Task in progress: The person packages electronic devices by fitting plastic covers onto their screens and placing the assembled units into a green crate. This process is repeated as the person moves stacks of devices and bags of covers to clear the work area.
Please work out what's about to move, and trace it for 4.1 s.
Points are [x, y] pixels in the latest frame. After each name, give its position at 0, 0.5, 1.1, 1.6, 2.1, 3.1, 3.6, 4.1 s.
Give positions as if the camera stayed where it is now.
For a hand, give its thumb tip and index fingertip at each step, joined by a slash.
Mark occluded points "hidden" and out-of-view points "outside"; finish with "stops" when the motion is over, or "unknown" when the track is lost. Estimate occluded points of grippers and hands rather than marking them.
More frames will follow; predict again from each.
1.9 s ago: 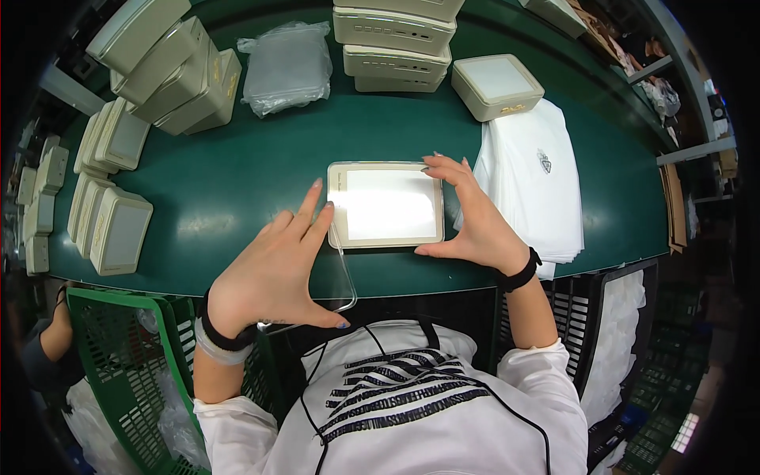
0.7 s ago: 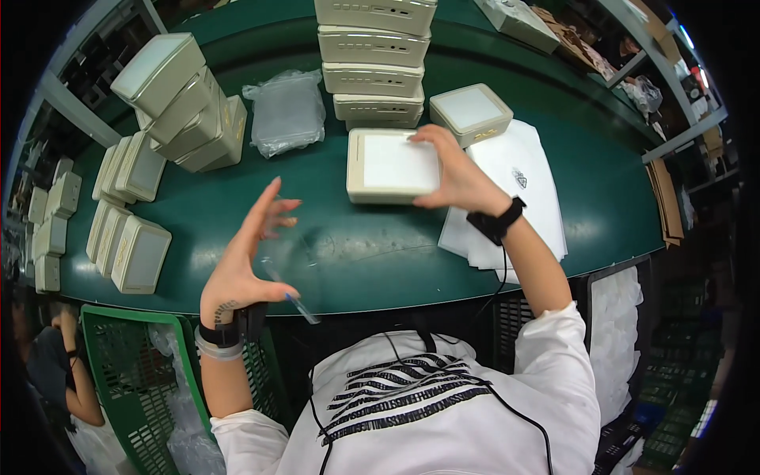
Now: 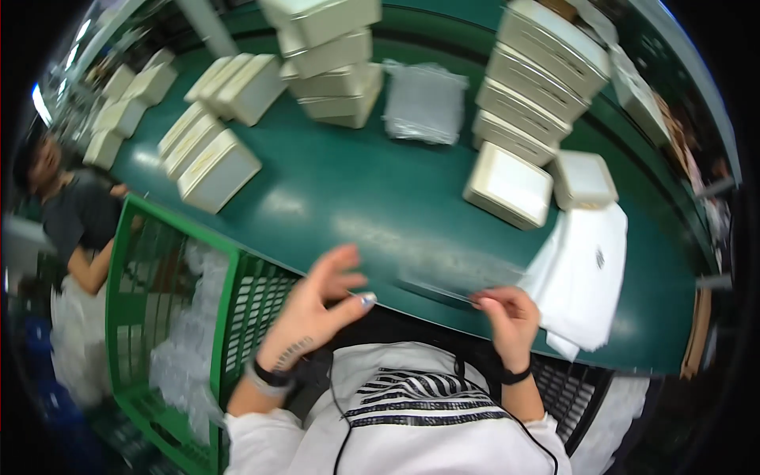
beige device with white screen: [220, 171] [224, 169] [456, 275] [456, 272] [456, 272] [455, 271] [456, 279] [451, 268]
clear plastic cover: [457, 279] [484, 281] [556, 277] [470, 281] [460, 277] [457, 263] [456, 280] [450, 266]
left hand: [354, 284]/[351, 249] [210, 190]/[194, 158] [443, 255]/[437, 238] [404, 289]/[407, 222] [410, 317]/[426, 229] [406, 320]/[413, 237] [418, 331]/[421, 254] [415, 313]/[415, 231]
right hand: [481, 301]/[486, 290] [500, 315]/[500, 307] [557, 319]/[576, 295] [501, 298]/[512, 265] [501, 295]/[518, 261] [494, 329]/[495, 247] [498, 327]/[494, 253] [482, 309]/[484, 238]

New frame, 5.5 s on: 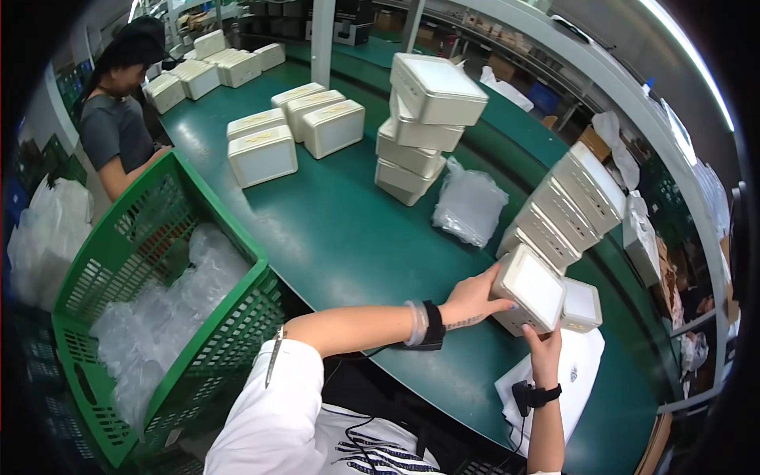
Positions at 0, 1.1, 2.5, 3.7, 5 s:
beige device with white screen: [262, 157] [392, 321] [479, 364] [485, 360] [497, 357]
beige device with white screen: [255, 123] [255, 123] [439, 262] stops
beige device with white screen: [334, 128] [334, 128] [334, 128] [323, 242] [407, 329]
left hand: [511, 305]/[502, 261] [359, 309]/[381, 258] [426, 241]/[417, 239] [292, 194]/[302, 200] [378, 323]/[408, 297]
right hand: [522, 331]/[542, 307] [422, 369]/[458, 308] [502, 382]/[496, 372] [466, 398]/[500, 361] [427, 391]/[434, 386]

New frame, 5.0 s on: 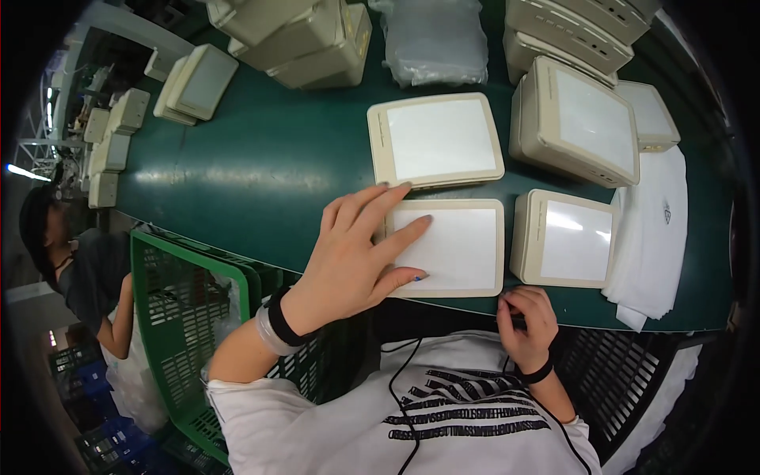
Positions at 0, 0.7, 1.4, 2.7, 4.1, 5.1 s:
beige device with white screen: [444, 247] [430, 226] stops
translucent plastic bag: [435, 39] [419, 17] [385, 50] [446, 317] hidden hidden
clear plastic cover: hidden hidden [392, 75] [484, 319] [470, 312] [468, 387]
clear plastic cover: hidden hidden [388, 87] [477, 323] [456, 320] [441, 393]
left hand: [403, 260]/[421, 211] [460, 61]/[394, 9] [276, 169]/[389, 103] [382, 351]/[412, 320] [351, 401]/[224, 234] [425, 440]/[416, 404]
right hand: [507, 298]/[511, 294] [488, 314]/[490, 310] [489, 349]/[502, 325] [404, 382]/[390, 288] [548, 310]/[550, 232] [502, 367]/[541, 299]

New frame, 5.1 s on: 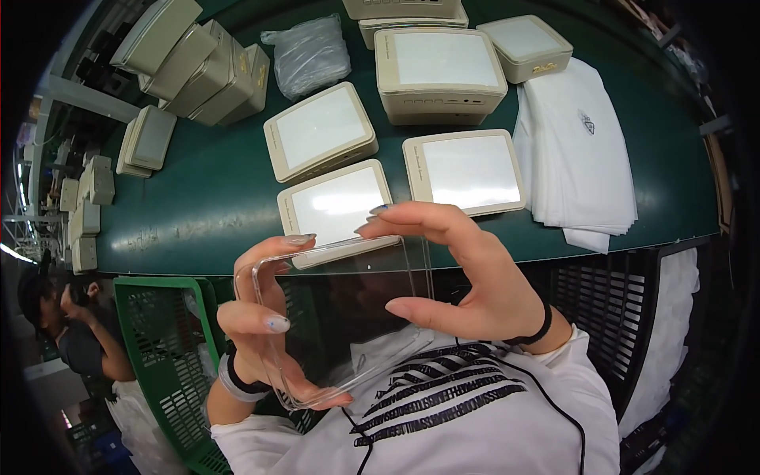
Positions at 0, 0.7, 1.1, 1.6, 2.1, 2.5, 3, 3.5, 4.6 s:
beige device with white screen: [464, 173] [464, 173] [464, 173] [464, 173] [464, 173] [461, 172] [461, 177] [452, 35] [439, 37]
clear plastic cover: [354, 316] [369, 332] [384, 323] [466, 178] [466, 177] [463, 178] [461, 178] [455, 30] [437, 26]
clear plastic cover: [327, 324] [338, 340] [355, 331] [375, 280] [387, 281] [382, 278] [409, 254] [276, 218] [337, 213]
left hand: [356, 398]/[279, 318] [360, 406]/[302, 335] [366, 403]/[294, 307] [412, 323]/[390, 175] [434, 294]/[396, 179] [425, 290]/[390, 184] [419, 288]/[398, 182] [188, 233]/[238, 150] [314, 275]/[293, 188]
right hand: [398, 298]/[391, 212] [426, 209]/[407, 185] [454, 365]/[437, 255] [518, 219]/[497, 139] [518, 221]/[495, 136] [521, 229]/[491, 136] [507, 231]/[484, 156] [504, 99]/[487, 12] [387, 247]/[377, 146]

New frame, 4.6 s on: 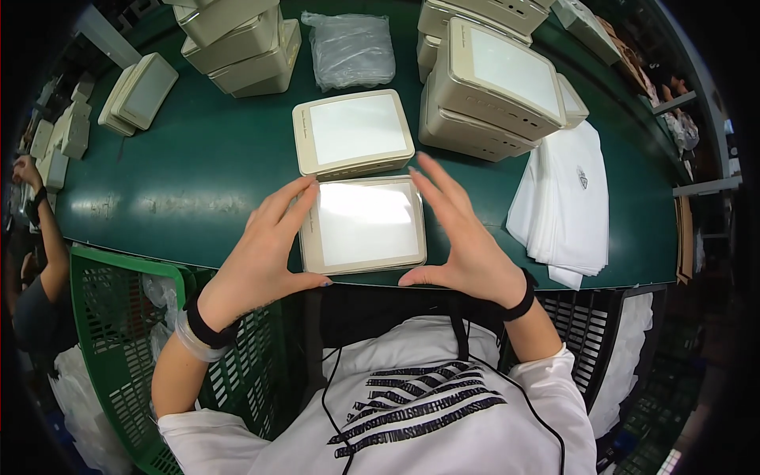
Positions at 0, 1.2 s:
left hand: [319, 281]/[318, 186] [334, 286]/[296, 194]
right hand: [406, 264]/[425, 165] [407, 286]/[389, 208]

